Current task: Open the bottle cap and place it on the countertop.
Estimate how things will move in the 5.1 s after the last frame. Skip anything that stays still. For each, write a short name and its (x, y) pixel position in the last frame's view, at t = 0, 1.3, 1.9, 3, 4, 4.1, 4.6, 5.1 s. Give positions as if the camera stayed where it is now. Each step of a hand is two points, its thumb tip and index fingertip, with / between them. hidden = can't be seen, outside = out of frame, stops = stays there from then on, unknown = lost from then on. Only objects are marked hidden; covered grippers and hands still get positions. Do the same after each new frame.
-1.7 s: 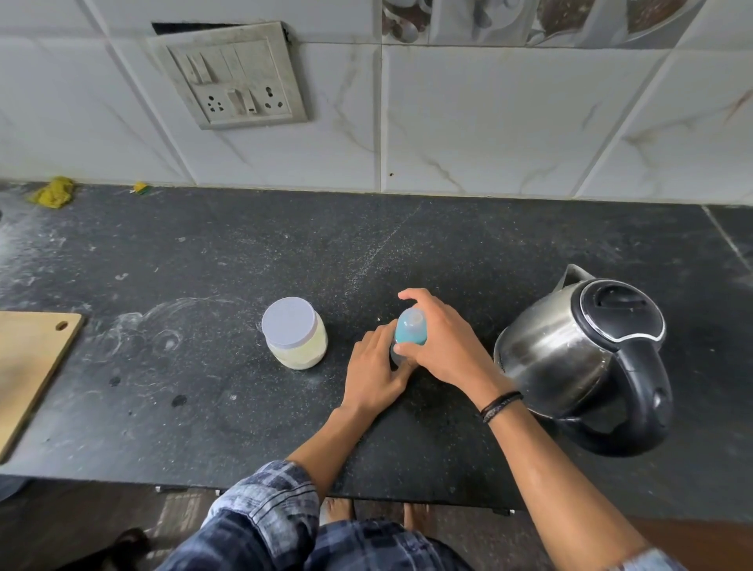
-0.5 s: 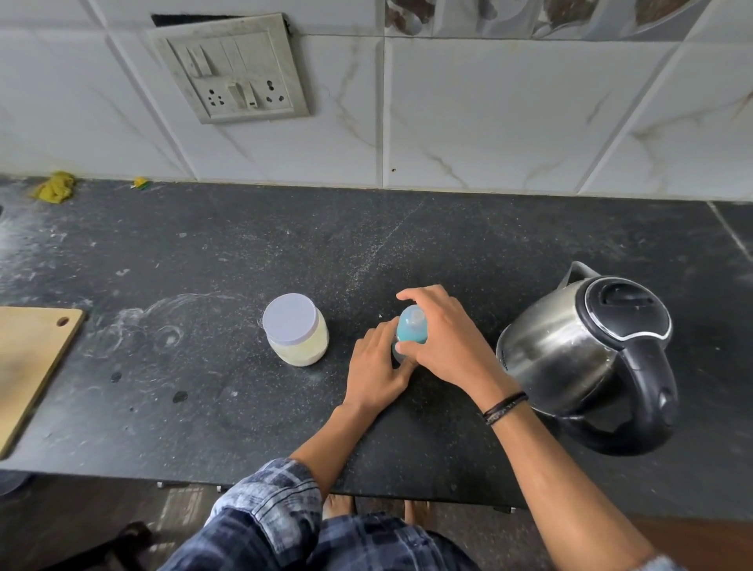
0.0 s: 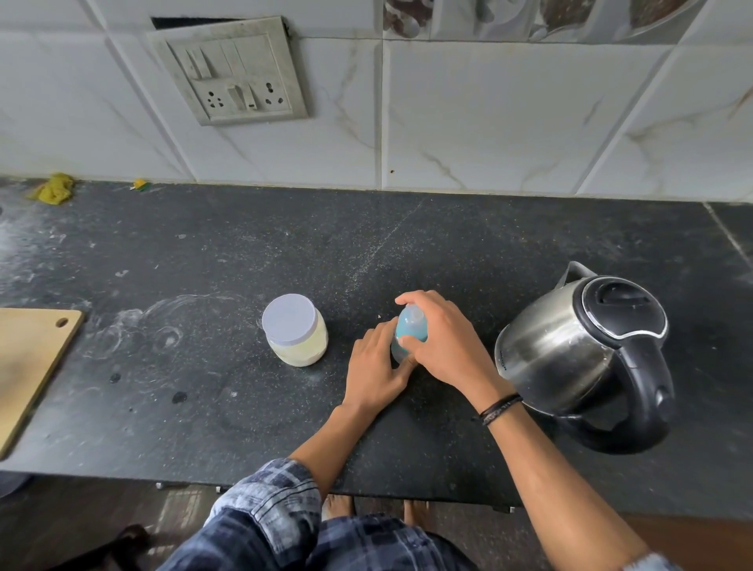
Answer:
blue and clear baby bottle cap: (412, 324) (410, 326) (410, 326) (410, 326) (450, 307) (447, 311) (446, 319) (443, 320)
left hand: (417, 348)/(406, 320) (417, 350)/(407, 322) (416, 350)/(407, 323) (414, 350)/(406, 326) (425, 351)/(407, 322) (426, 351)/(406, 322) (424, 351)/(398, 313) (344, 368)/(328, 356)
right hand: (405, 336)/(400, 297) (409, 341)/(396, 299) (404, 341)/(395, 304) (398, 347)/(394, 300) (442, 322)/(446, 286) (441, 329)/(441, 293) (446, 335)/(439, 294) (405, 299)/(399, 276)

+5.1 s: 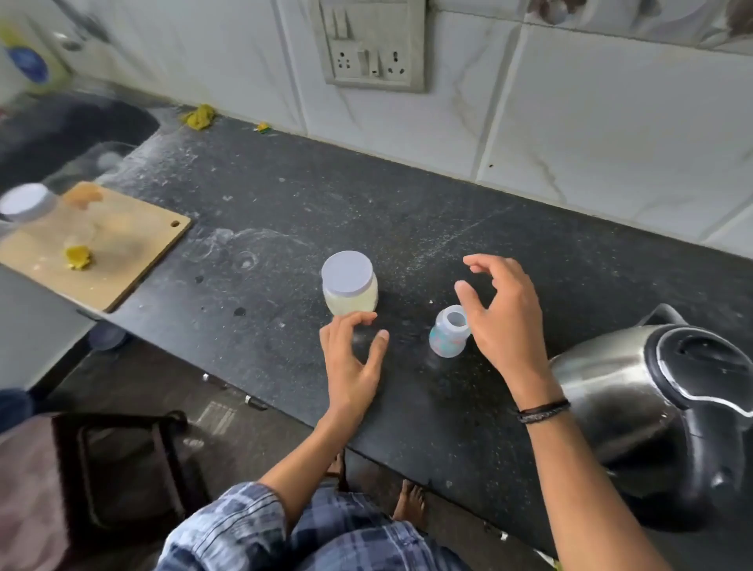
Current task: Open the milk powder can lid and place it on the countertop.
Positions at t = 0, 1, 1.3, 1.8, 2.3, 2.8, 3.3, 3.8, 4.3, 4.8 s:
left hand: (383, 332)/(373, 316) (374, 310)/(343, 261) (368, 310)/(343, 260) (367, 308)/(339, 258) (368, 308)/(341, 260) stops
right hand: (463, 285)/(464, 261) (331, 291)/(359, 246) (334, 291)/(356, 252) (334, 293)/(352, 251) (340, 295)/(348, 250) (329, 289)/(344, 235) (339, 284)/(342, 232) (338, 286)/(339, 240) (335, 291)/(327, 248) (334, 279)/(345, 244)

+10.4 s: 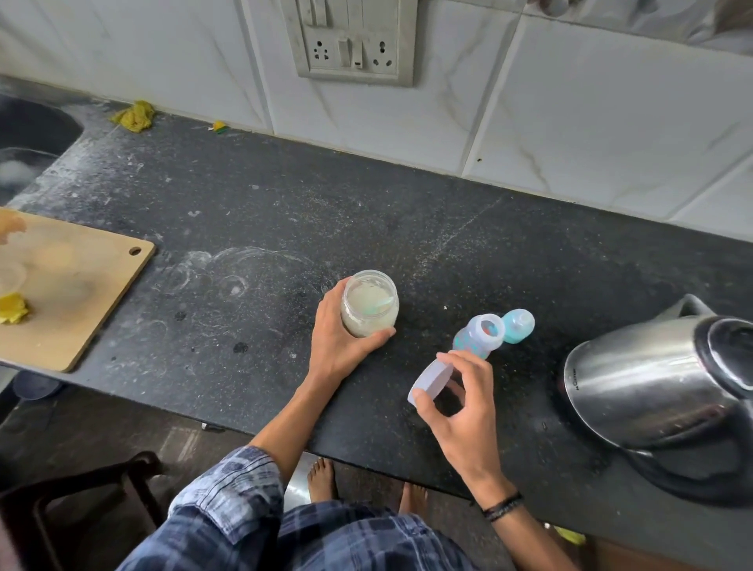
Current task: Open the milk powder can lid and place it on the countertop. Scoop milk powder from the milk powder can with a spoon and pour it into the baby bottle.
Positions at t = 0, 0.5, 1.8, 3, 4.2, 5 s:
round lavender jar lid: (431, 381) (427, 397) (401, 375) stops
right hand: (417, 389)/(437, 355) (411, 412)/(434, 378) (405, 329)/(401, 327) (381, 277)/(379, 279) (373, 289)/(375, 290) (384, 288)/(387, 288)

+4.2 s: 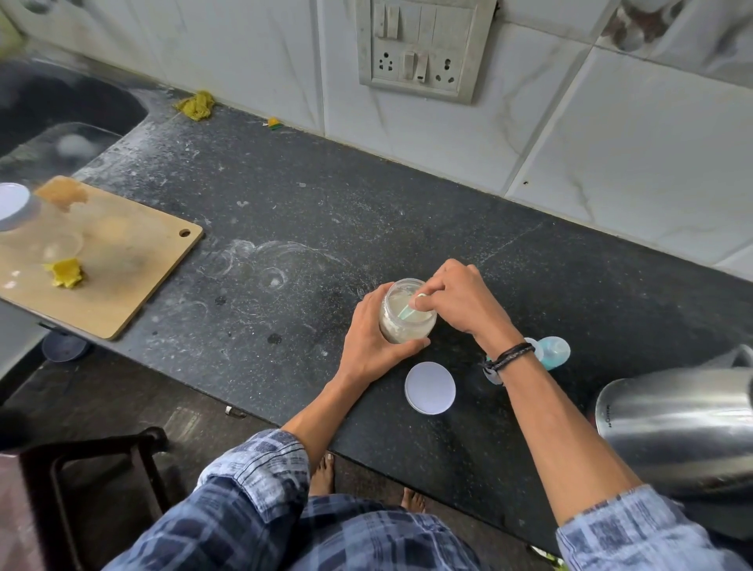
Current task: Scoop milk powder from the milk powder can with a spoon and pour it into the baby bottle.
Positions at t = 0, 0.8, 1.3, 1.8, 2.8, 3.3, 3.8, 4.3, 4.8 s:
small pale green measuring scoop: (406, 311) (411, 311) (409, 307) (417, 310) (408, 307) (417, 313) (419, 308) (449, 304) (548, 334)
left hand: (427, 340)/(398, 287) (428, 341)/(397, 287) (428, 341)/(400, 285) (427, 341)/(397, 287) (428, 340)/(397, 287) (427, 340)/(399, 288) (427, 341)/(396, 287) (430, 349)/(389, 279) (494, 369)/(489, 338)
right hand: (414, 299)/(415, 300) (426, 299)/(428, 299) (428, 296)/(430, 300) (440, 302)/(439, 308) (429, 297)/(428, 312) (443, 305)/(443, 328) (448, 307)/(442, 324) (478, 312)/(468, 321) (581, 347)/(577, 366)

